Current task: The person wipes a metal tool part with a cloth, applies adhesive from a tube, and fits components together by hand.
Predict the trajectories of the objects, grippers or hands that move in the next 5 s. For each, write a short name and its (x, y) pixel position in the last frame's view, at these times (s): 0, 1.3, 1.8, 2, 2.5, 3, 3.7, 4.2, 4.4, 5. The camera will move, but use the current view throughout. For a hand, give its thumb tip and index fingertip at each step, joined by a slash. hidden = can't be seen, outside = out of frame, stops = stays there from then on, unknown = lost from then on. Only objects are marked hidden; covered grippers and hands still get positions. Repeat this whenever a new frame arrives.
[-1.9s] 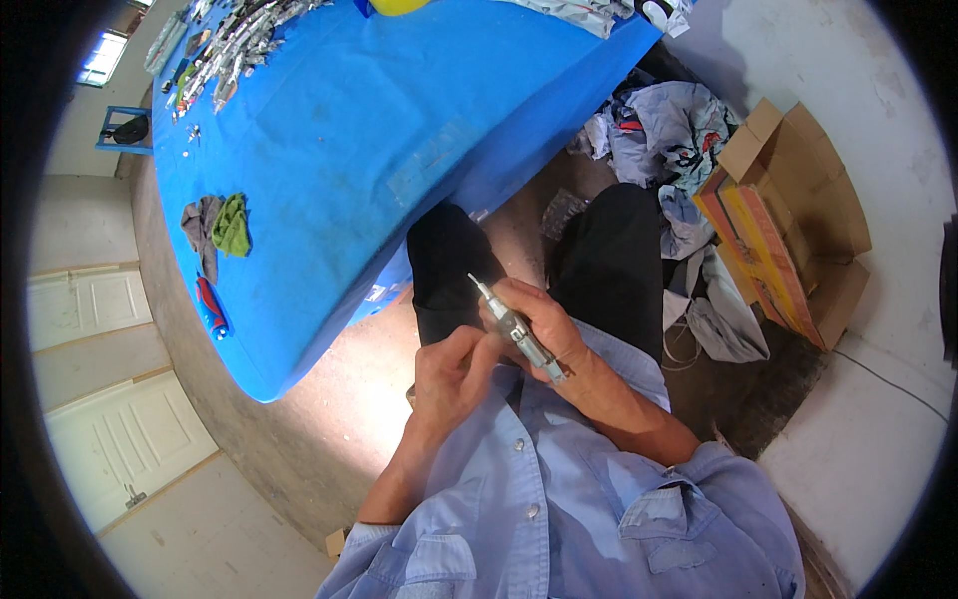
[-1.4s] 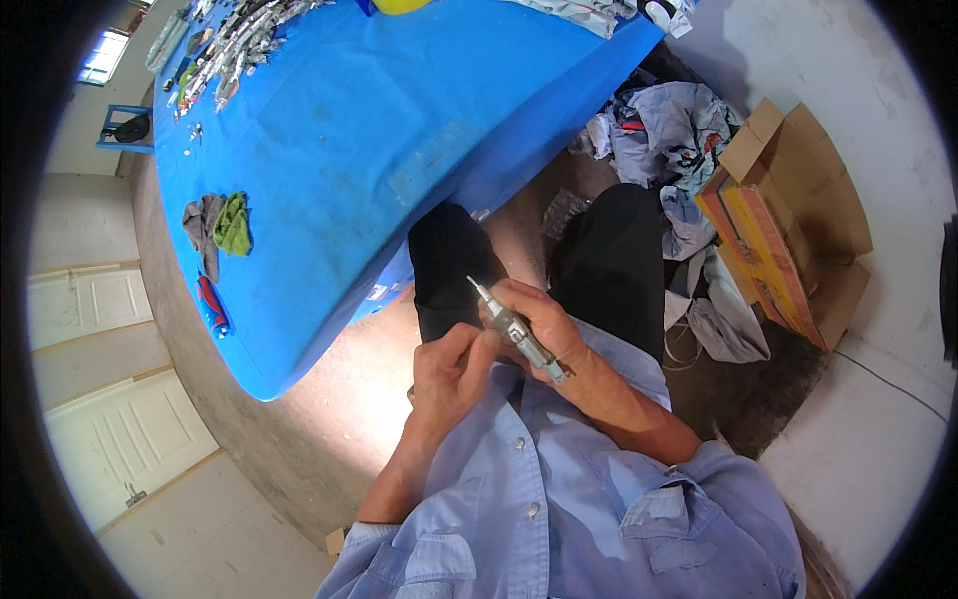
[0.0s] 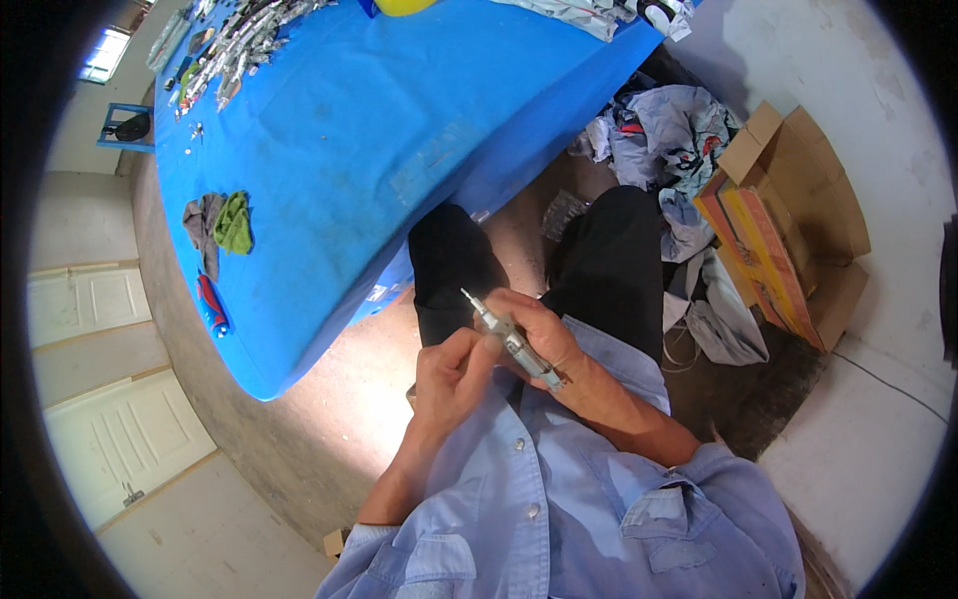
white and silver pointed metal tool part: (513, 341) (517, 333) (538, 296) (561, 236) (412, 65) (449, 89) (576, 258) (587, 310) (599, 311) (560, 309)
small flat metal blade: (503, 331) (505, 330) (478, 319) (467, 310) (455, 309) (453, 307) (503, 313) (573, 329) (592, 337) (557, 327)
left hand: (488, 339)/(488, 360) (488, 338)/(481, 361) (468, 329)/(467, 352) (460, 322)/(460, 347) (447, 321)/(455, 346) (440, 318)/(447, 342) (489, 328)/(497, 349) (559, 342)/(550, 365) (576, 350)/(563, 374) (548, 342)/(541, 366)
right hand: (494, 295)/(484, 310) (500, 287)/(487, 308) (532, 251)/(512, 260) (562, 207)/(557, 199) (424, 85)/(426, 75) (456, 96)/(455, 88) (582, 196)/(542, 204) (593, 241)/(550, 252) (603, 244)/(559, 256) (557, 247)/(518, 263)

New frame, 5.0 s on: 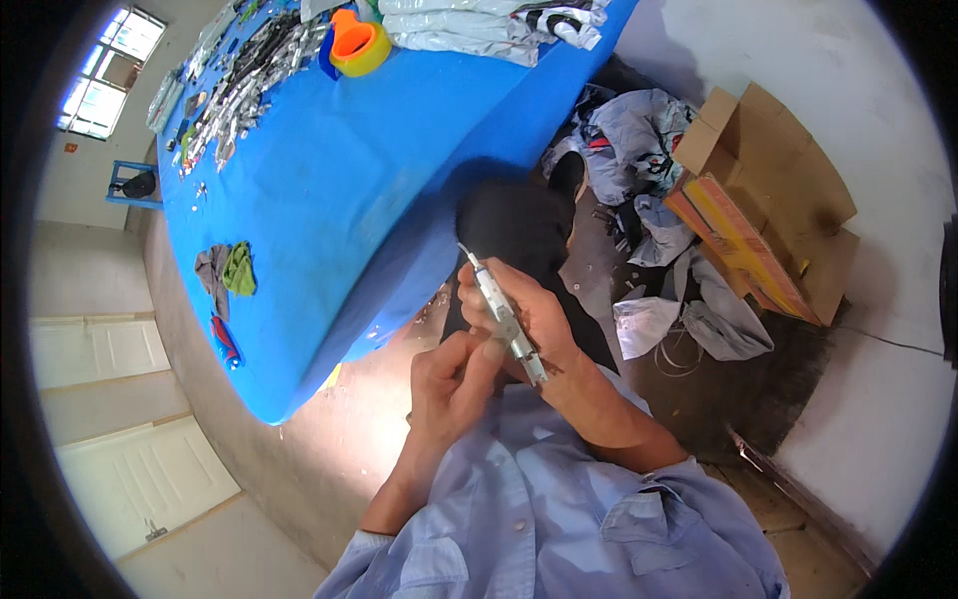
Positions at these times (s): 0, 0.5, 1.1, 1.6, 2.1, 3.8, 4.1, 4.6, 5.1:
white and silver pointed metal tool part: (504, 314) (486, 312) (480, 308) (482, 309) (483, 307) (483, 308) (479, 306) stops
small flat metal blade: (504, 331) (486, 323) (479, 319) (484, 322) (480, 318) (488, 329) (481, 324) (474, 314) (478, 323)
left hand: (494, 344)/(496, 368) (476, 329)/(482, 358) (469, 326)/(474, 354) (473, 325)/(478, 353) (473, 326)/(477, 351) (473, 333)/(472, 355) (467, 329)/(467, 353) stops
right hand: (495, 260)/(462, 278) (473, 267)/(450, 287) (466, 263)/(445, 284) (465, 265)/(445, 283) (468, 264)/(446, 283) (466, 267)/(445, 284) (463, 264)/(443, 285) stops

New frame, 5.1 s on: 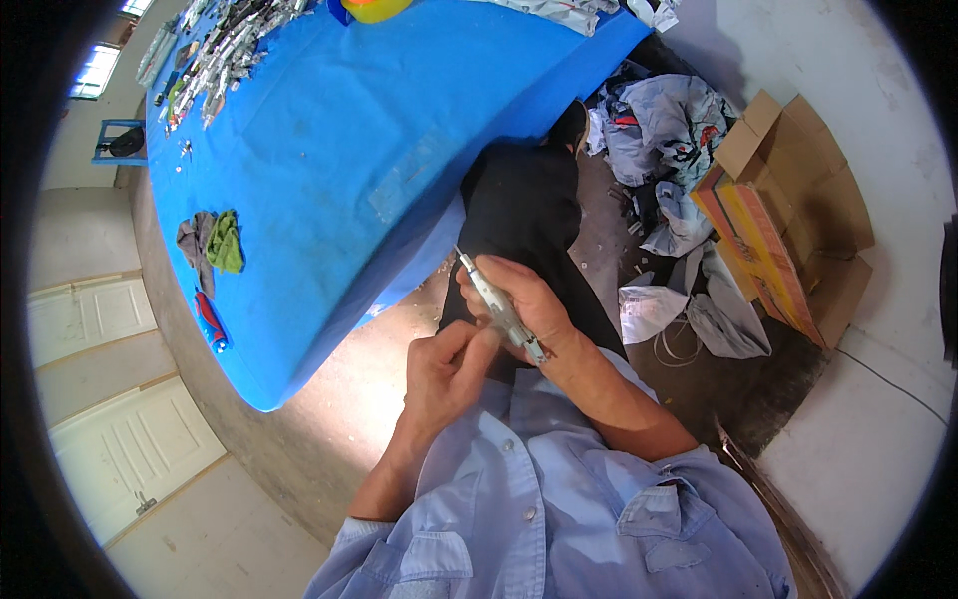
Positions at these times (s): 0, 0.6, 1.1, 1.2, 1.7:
small flat metal blade: (500, 320) (500, 318) (504, 316) (505, 314) (522, 340)
left hand: (487, 330)/(485, 351) (484, 328)/(479, 351) (493, 327)/(485, 352) (493, 325)/(485, 348) (508, 345)/(498, 363)

